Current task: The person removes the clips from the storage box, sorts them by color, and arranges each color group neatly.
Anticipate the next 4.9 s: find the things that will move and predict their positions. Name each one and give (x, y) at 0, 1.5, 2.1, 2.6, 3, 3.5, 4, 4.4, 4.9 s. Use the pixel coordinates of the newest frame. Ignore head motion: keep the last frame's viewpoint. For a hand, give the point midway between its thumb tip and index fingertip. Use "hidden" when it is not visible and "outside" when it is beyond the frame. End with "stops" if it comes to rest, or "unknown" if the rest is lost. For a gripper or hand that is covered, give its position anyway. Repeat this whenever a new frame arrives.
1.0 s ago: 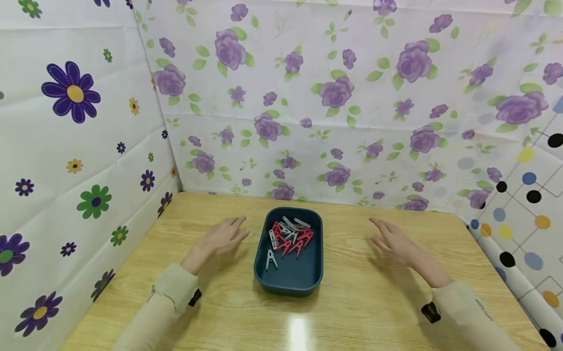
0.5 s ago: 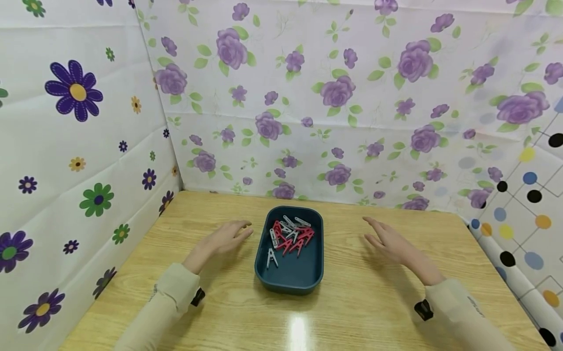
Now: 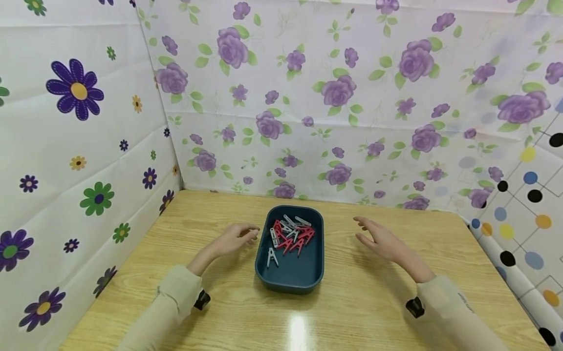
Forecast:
right hand: (349, 224) (333, 226) (323, 225) (313, 228) (303, 233) (293, 240) (285, 251) (279, 258) (269, 261)

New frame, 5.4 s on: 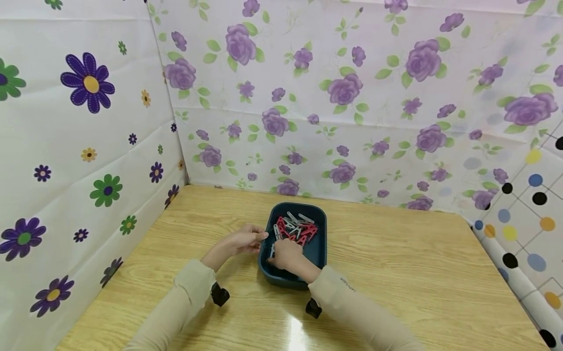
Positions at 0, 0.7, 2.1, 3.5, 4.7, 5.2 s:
light gray clothespin: (273, 252) (278, 243) (294, 227) (322, 216) (339, 222) (341, 227)
right hand: (269, 257) (275, 252) (291, 229) (318, 219) (336, 229) (337, 233)

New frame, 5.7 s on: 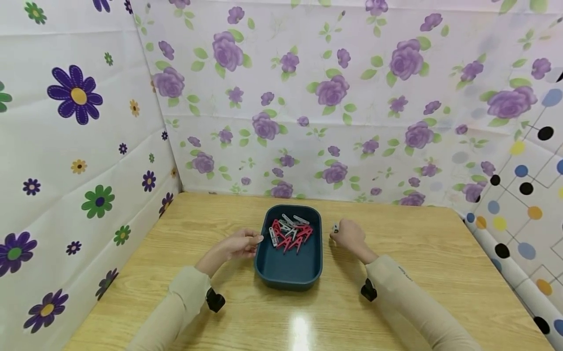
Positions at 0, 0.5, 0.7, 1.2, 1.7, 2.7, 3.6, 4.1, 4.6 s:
right hand: (332, 234) (332, 234) (332, 233) (332, 222) (320, 212) (302, 218) (286, 218) (280, 209) (271, 222)

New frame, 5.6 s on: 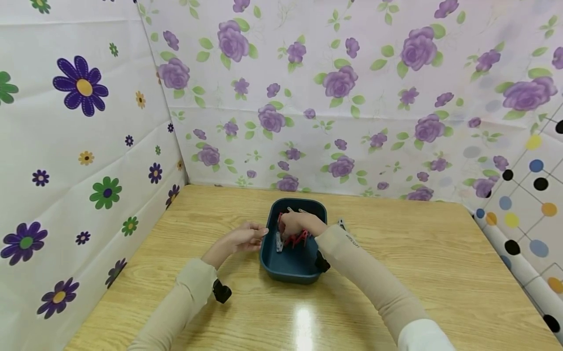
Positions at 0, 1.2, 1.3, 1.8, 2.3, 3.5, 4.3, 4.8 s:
light gray clothespin: (279, 242) (287, 251) (287, 251) (288, 253) (287, 251) (288, 231) (296, 221) (307, 217)
right hand: (280, 236) (286, 245) (288, 245) (292, 248) (293, 245) (287, 230) (297, 223) (308, 219)

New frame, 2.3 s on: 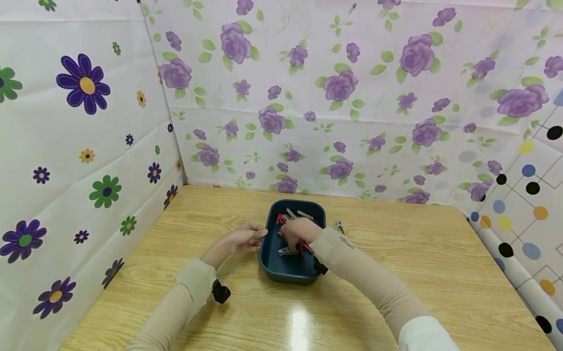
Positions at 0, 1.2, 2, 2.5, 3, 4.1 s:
light gray clothespin: (286, 252) (287, 232) (296, 222) (307, 218) (319, 214) (343, 213)
right hand: (292, 246) (286, 231) (297, 224) (307, 220) (319, 217) (338, 214)

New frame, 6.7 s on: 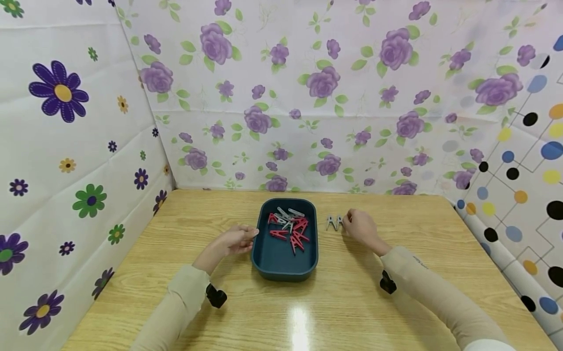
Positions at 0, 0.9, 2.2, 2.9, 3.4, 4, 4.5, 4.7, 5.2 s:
right hand: (341, 219) (330, 212) (307, 205) (294, 215) (292, 219) (286, 215) (281, 220) (282, 219) (282, 227)

